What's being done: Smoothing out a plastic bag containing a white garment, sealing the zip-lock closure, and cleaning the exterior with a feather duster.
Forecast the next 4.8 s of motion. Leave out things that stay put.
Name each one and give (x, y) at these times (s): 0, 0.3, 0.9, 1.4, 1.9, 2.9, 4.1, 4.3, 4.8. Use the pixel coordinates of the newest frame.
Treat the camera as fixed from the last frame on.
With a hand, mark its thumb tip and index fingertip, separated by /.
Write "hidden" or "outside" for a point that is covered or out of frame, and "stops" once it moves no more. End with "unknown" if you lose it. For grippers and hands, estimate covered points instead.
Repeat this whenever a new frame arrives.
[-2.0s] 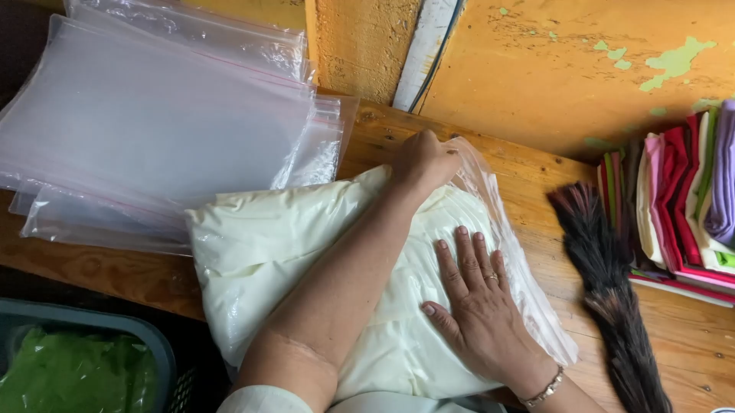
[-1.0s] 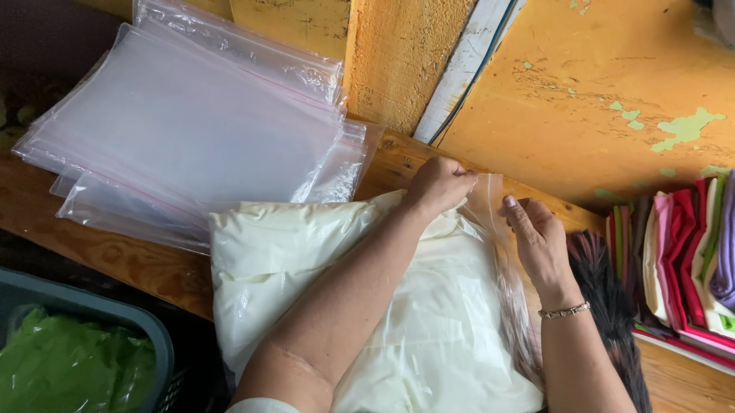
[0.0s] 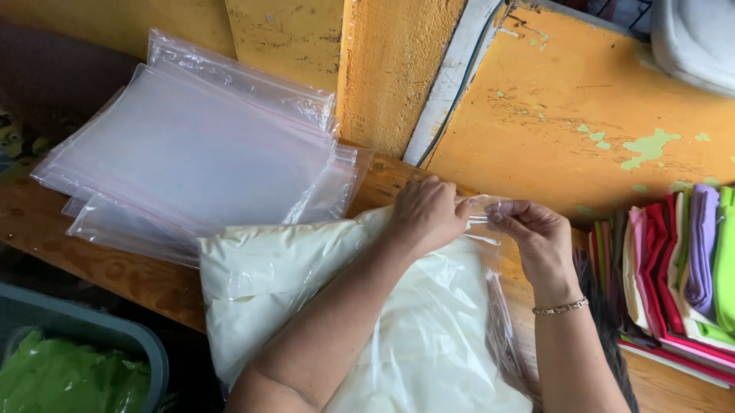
clear zip-lock bag with white garment: (362, 321) (363, 323) (367, 309) (377, 326) (369, 322) (358, 314) stops
left hand: (468, 202)/(451, 204) (442, 199)/(427, 212) (444, 205)/(439, 206) (452, 193)/(440, 191) (433, 197)/(424, 197) (475, 193)/(477, 196) (492, 196)/(487, 202) (495, 202)/(492, 206) (495, 205)/(494, 208)
right hand: (490, 217)/(494, 208) (493, 214)/(499, 205) (500, 211)/(503, 206) (513, 210)/(529, 195) (495, 209)/(502, 200) (484, 209)/(493, 213) (500, 218)/(506, 204) (501, 216)/(507, 211) (499, 217)/(503, 213)

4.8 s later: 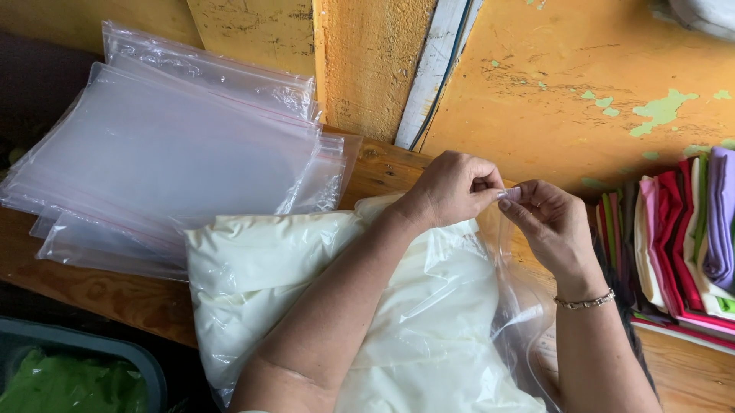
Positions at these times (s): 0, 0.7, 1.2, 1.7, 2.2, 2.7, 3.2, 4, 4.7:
left hand: (496, 191)/(495, 195) (487, 194)/(491, 200) (490, 204)/(492, 203) (490, 198)/(490, 201) (496, 194)/(494, 198) (486, 174)/(485, 179) (487, 173)/(466, 172) (496, 198)/(489, 186) (488, 194)/(500, 184)
right hand: (501, 204)/(505, 198) (510, 198)/(512, 197) (511, 198)/(513, 203) (500, 212)/(502, 213) (493, 211)/(494, 204) (491, 215)/(491, 221) (498, 217)/(489, 229) (494, 223)/(488, 207) (485, 217)/(488, 213)

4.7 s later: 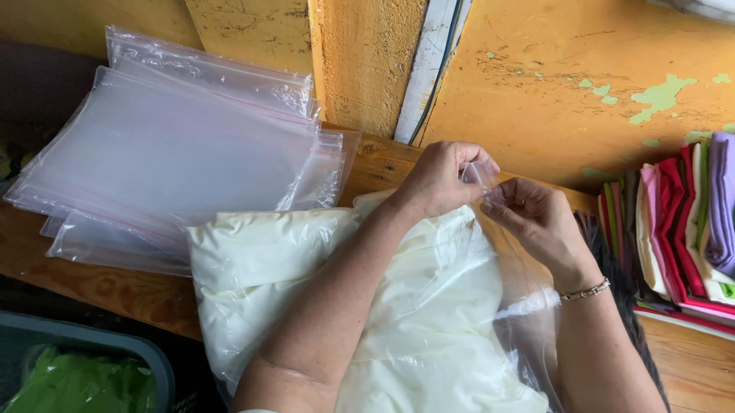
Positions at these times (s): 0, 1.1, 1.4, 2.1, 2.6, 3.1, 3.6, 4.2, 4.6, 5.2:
left hand: (485, 185)/(496, 174) (480, 179)/(482, 180) (483, 190)/(484, 183) (483, 182)/(484, 178) (492, 189)/(495, 186) (484, 185)/(482, 178) (487, 192)/(481, 191) (482, 199)/(480, 188) (467, 187)/(466, 182) (468, 190)/(467, 183)
right hand: (483, 208)/(486, 204) (480, 207)/(486, 198) (485, 205)/(487, 201) (484, 201)/(485, 201) (482, 202)/(487, 200) (483, 199)/(486, 203) (483, 210)/(483, 208) (483, 214)/(485, 214) (483, 222)/(481, 232) (493, 241)/(486, 245)

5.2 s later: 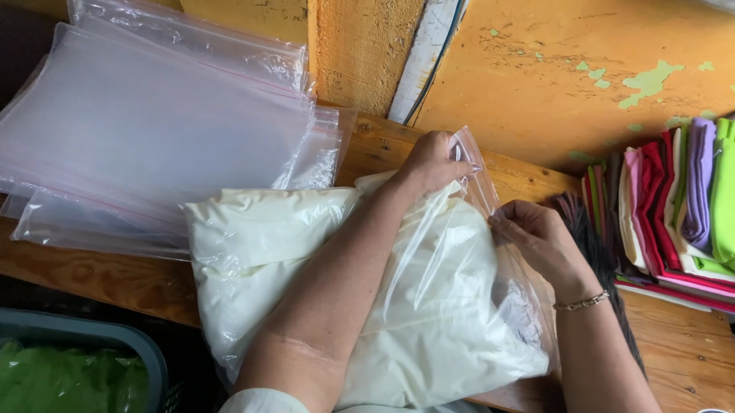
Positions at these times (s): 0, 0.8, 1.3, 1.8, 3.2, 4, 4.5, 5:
left hand: (470, 170)/(468, 163) (483, 182)/(482, 167) (473, 173)/(471, 157) (473, 170)/(463, 156) (468, 174)/(467, 156) (471, 177)/(470, 160) stops
right hand: (494, 220)/(486, 224) (491, 229)/(493, 242) (497, 238)/(494, 246) (514, 258)/(523, 273) (505, 250)/(502, 247) (496, 239)/(497, 242) (491, 239)/(495, 239) (493, 233)/(492, 237)

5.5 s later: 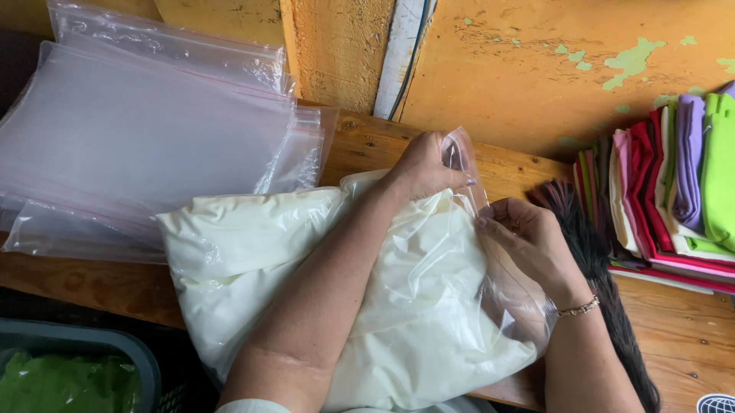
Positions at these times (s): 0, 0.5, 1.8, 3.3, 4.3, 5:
left hand: (465, 180)/(467, 170) (473, 186)/(473, 174) (463, 173)/(463, 160) (449, 156)/(438, 143) (436, 155)/(430, 143) (432, 154)/(423, 141)
right hand: (479, 224)/(480, 218) (481, 219)/(477, 207) (483, 227)/(485, 245) (499, 252)/(500, 269) (507, 259)/(517, 280) (521, 278)/(522, 297)

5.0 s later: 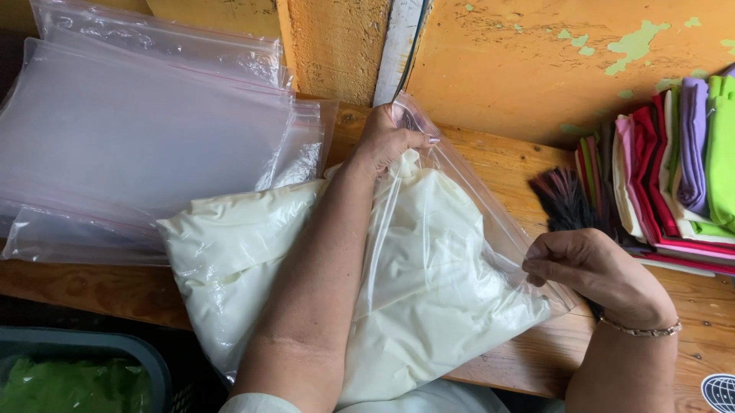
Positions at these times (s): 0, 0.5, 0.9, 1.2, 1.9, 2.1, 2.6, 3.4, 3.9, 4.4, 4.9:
left hand: (436, 143)/(427, 131) (437, 144)/(430, 131) (443, 148)/(434, 135) (445, 131)/(441, 137) (449, 125)/(449, 123) (443, 120)/(444, 124) (435, 114)/(432, 121) (447, 119)/(440, 129) (448, 120)/(444, 127) (446, 120)/(438, 126) (463, 141)/(452, 127)
right hand: (530, 265)/(531, 284) (555, 304)/(557, 332) (553, 310)/(565, 334) (540, 344)/(570, 367) (465, 173)/(483, 149) (442, 145)/(449, 148) (485, 215)/(491, 230) (545, 344)/(573, 375) (502, 254)/(503, 247) (534, 323)/(549, 338) (523, 305)/(521, 293)

